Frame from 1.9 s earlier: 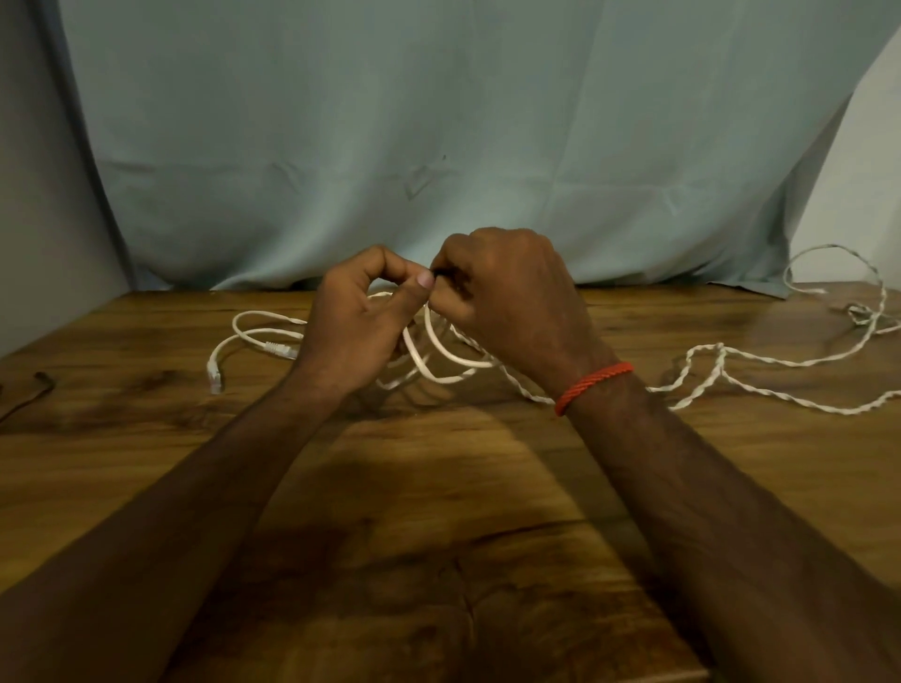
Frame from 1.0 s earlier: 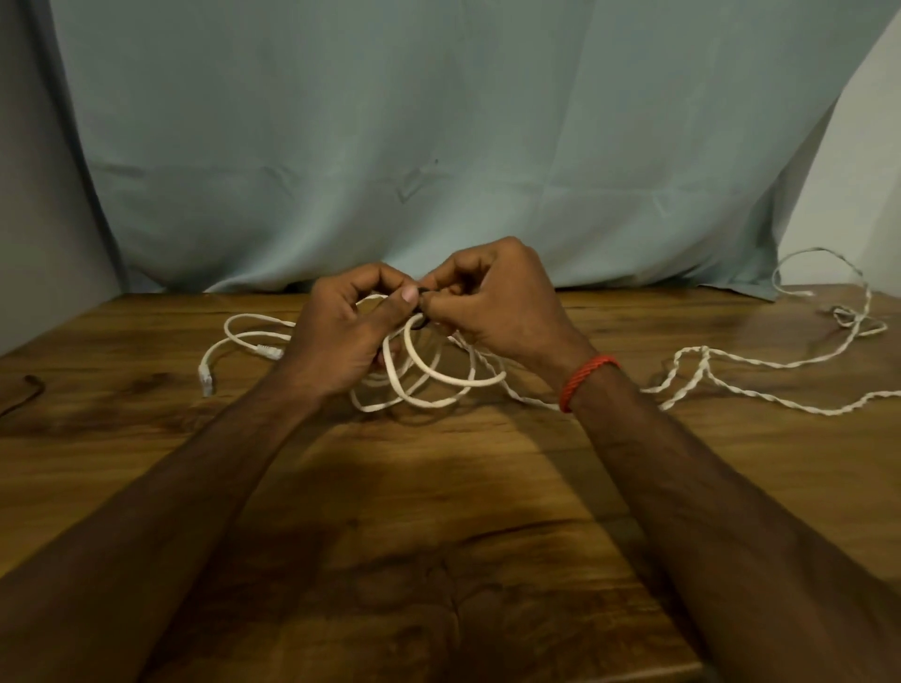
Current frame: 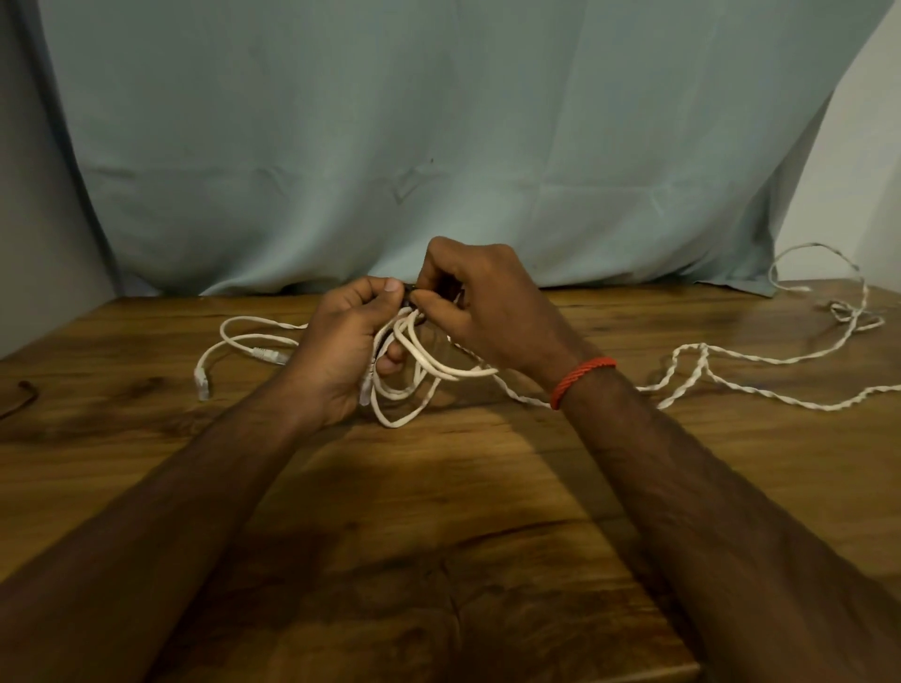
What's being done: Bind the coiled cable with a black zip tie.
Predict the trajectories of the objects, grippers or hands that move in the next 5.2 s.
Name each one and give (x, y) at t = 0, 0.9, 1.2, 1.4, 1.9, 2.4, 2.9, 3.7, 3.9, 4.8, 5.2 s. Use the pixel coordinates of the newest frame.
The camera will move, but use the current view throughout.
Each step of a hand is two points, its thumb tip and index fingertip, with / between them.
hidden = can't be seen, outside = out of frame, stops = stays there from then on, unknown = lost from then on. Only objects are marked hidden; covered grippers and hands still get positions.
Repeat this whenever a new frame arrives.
smooth white coiled cable: (420, 362) (411, 357) (402, 354) (404, 344) (392, 332) (394, 338) (397, 336) (399, 316) (387, 319) (418, 339) (407, 316)
black zip tie: (410, 290) (395, 291) (393, 288) (395, 282) (387, 274) (396, 273) (399, 278) (397, 264) (385, 263) (379, 279) (379, 258)
left hand: (402, 284)/(416, 301) (379, 278)/(393, 291) (373, 273)/(387, 293) (359, 264)/(381, 288) (321, 260)/(363, 282) (346, 239)/(378, 271) (385, 256)/(381, 244) (378, 242)/(379, 247) (359, 240)/(366, 254) (416, 285)/(407, 264) (377, 252)/(378, 259)
right hand: (416, 292)/(433, 291) (411, 292)/(418, 301) (413, 291)/(418, 301) (418, 282)/(425, 289) (415, 279)/(425, 281) (419, 266)/(421, 272) (413, 271)/(423, 281) (420, 259)/(419, 281) (412, 272)/(407, 275) (420, 251)/(417, 259) (417, 236)/(425, 228)

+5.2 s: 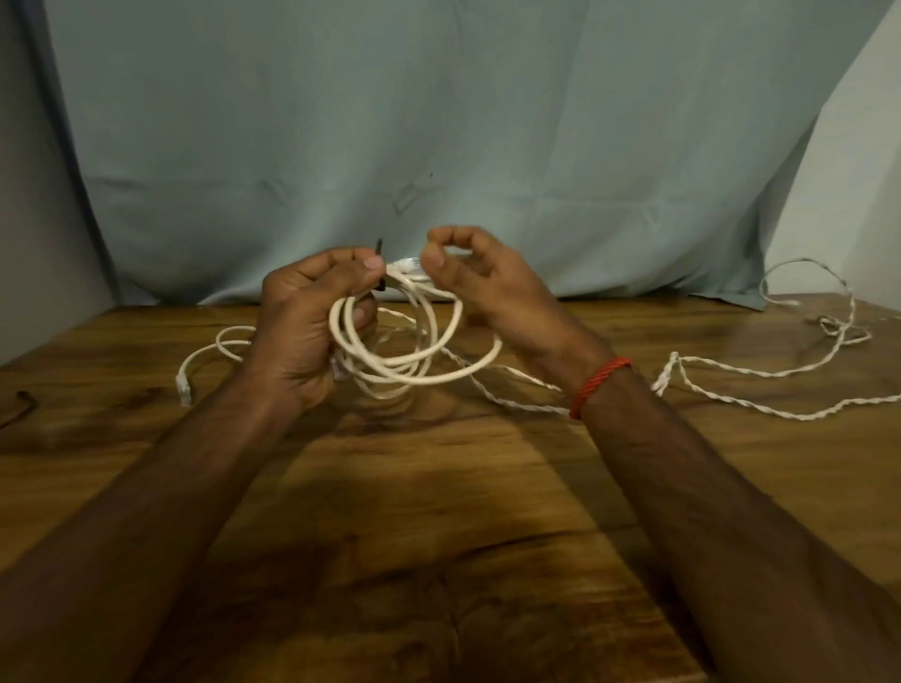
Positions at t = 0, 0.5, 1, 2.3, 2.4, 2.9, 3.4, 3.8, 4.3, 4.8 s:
smooth white coiled cable: (407, 330) (389, 325) (396, 338) (405, 358) (407, 359) (399, 351) (389, 355) (389, 365) (387, 353) (445, 359)
black zip tie: (380, 273) (368, 267) (363, 290) (395, 302) (397, 302) (409, 288) (391, 294) (379, 304) (380, 288) (432, 277)
left hand: (379, 267)/(379, 274) (365, 259)/(370, 262) (341, 264)/(364, 283) (379, 262)/(380, 286) (375, 265)/(381, 288) (374, 268)/(397, 288) (356, 271)/(380, 297) (349, 288)/(369, 318) (363, 266)/(371, 299) (428, 257)/(440, 290)
right hand: (418, 252)/(425, 243) (418, 290)/(405, 275) (410, 297)/(408, 265) (398, 272)/(392, 275) (406, 272)/(401, 279) (427, 259)/(424, 268) (411, 276)/(409, 284) (396, 294)/(395, 296) (394, 283)/(403, 282) (450, 256)/(452, 262)

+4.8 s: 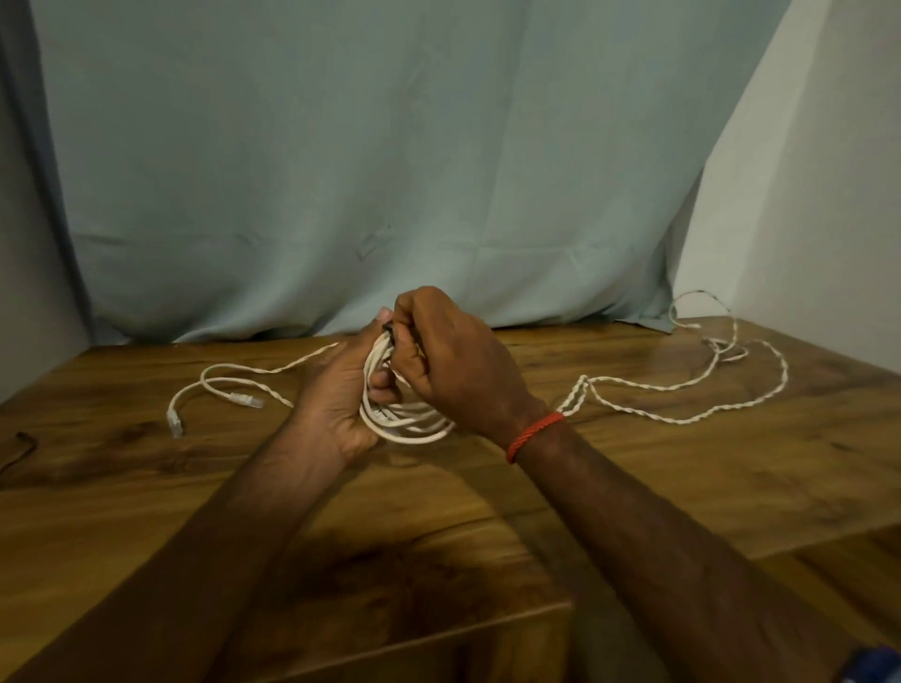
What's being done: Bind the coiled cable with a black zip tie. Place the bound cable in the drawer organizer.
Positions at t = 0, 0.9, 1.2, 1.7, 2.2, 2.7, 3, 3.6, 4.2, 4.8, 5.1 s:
smooth white coiled cable: (400, 391) (704, 551) (749, 611) (851, 653) outside outside outside outside outside outside outside
black zip tie: (389, 331) (689, 396) (749, 482) (818, 511) hidden hidden hidden hidden hidden hidden hidden
left hand: (386, 313)/(395, 338) (660, 383)/(686, 408) (725, 433)/(703, 450) (799, 448)/(795, 484) outside outside outside outside outside outside outside
right hand: (400, 320)/(403, 321) (735, 377)/(746, 383) (820, 452)/(808, 468) (883, 527)/(860, 512) outside outside outside outside outside outside outside

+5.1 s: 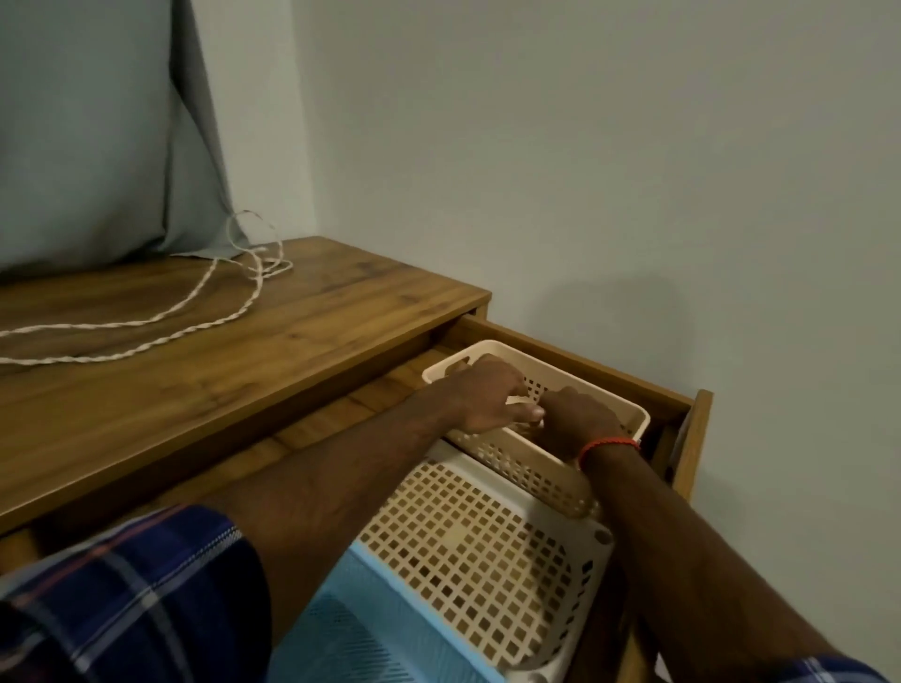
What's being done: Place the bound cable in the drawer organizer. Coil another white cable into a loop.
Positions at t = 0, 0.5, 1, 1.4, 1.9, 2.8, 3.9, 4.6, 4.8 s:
twisted white network cable: (127, 352) (127, 352) (127, 352) (127, 352) (127, 352) (145, 390) (149, 422) (177, 427) (171, 424)
left hand: (545, 410)/(522, 393) (377, 357)/(362, 361) (3, 347)/(63, 320) outside unknown
right hand: (523, 430)/(538, 417) (525, 374)/(520, 368) (135, 298)/(166, 295) outside outside outside outside outside outside

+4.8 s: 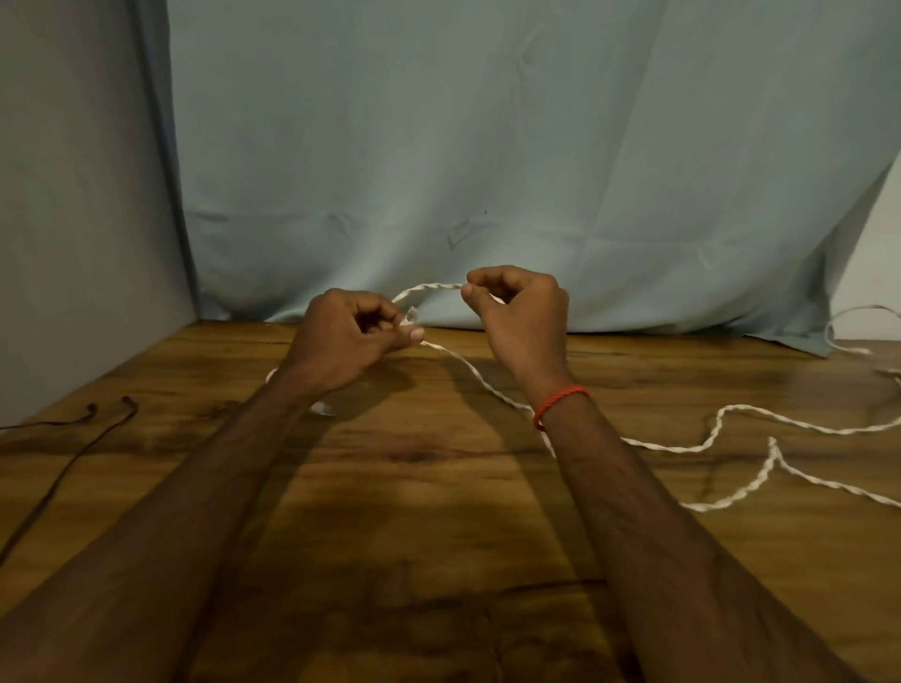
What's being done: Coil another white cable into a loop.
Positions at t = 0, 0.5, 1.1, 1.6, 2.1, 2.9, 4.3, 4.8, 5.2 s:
twisted white network cable: (697, 506) (533, 486) (529, 517) (503, 503) (503, 480) (489, 356) (391, 371) (381, 356) (358, 328)
left hand: (421, 331)/(410, 324) (381, 287)/(375, 321) (389, 291)/(413, 330) (338, 260)/(370, 284) (319, 249)/(332, 273) (361, 267)/(357, 294) (367, 290)/(391, 312) (359, 271)/(362, 299) (343, 258)/(340, 281)
right hand: (467, 285)/(471, 276) (409, 329)/(416, 316) (399, 296)/(402, 348) (356, 347)/(382, 366) (402, 346)/(418, 400) (489, 355)/(499, 379) (391, 327)/(380, 338) (363, 375)/(381, 402) (454, 398)/(472, 424)

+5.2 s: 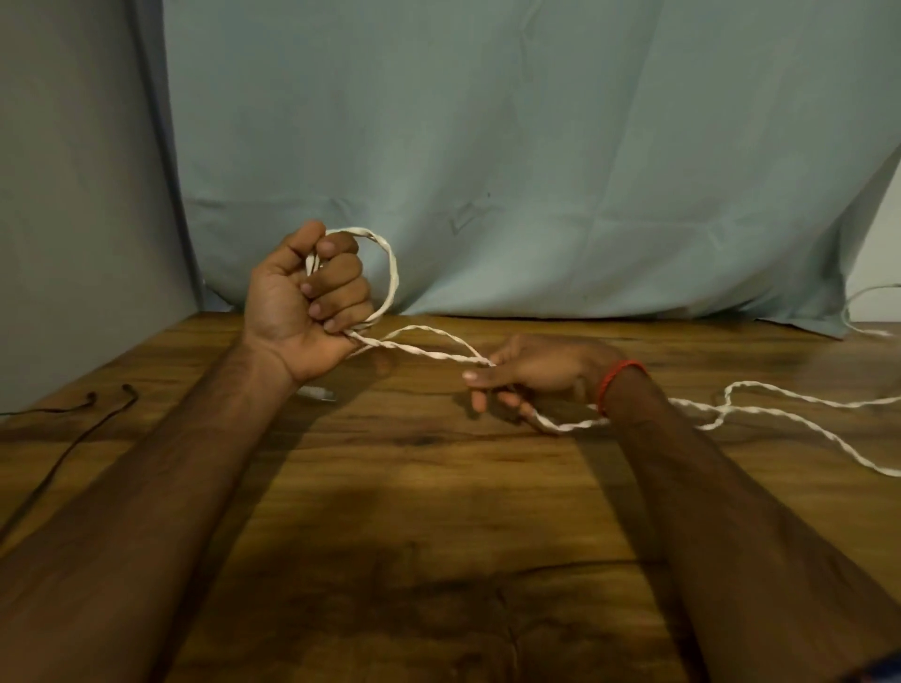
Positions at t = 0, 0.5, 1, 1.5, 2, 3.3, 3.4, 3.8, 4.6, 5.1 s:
twisted white network cable: (359, 289) (414, 332) (408, 308) (359, 302) (321, 280) (405, 300) (400, 302) (322, 301) (380, 308) (426, 314)
left hand: (343, 234)/(340, 257) (406, 285)/(405, 312) (405, 253)/(411, 312) (322, 260)/(339, 283) (286, 234)/(298, 246) (395, 269)/(409, 307) (386, 273)/(401, 302) (291, 261)/(293, 274) (374, 267)/(374, 290) (423, 246)/(445, 294)
right hand: (461, 379)/(479, 406) (478, 282)/(481, 308) (422, 299)/(426, 313) (389, 313)/(393, 318) (405, 374)/(404, 414) (402, 304)/(399, 332) (397, 315)/(393, 337) (393, 345)/(374, 361) (472, 328)/(498, 314) (436, 244)/(451, 262)

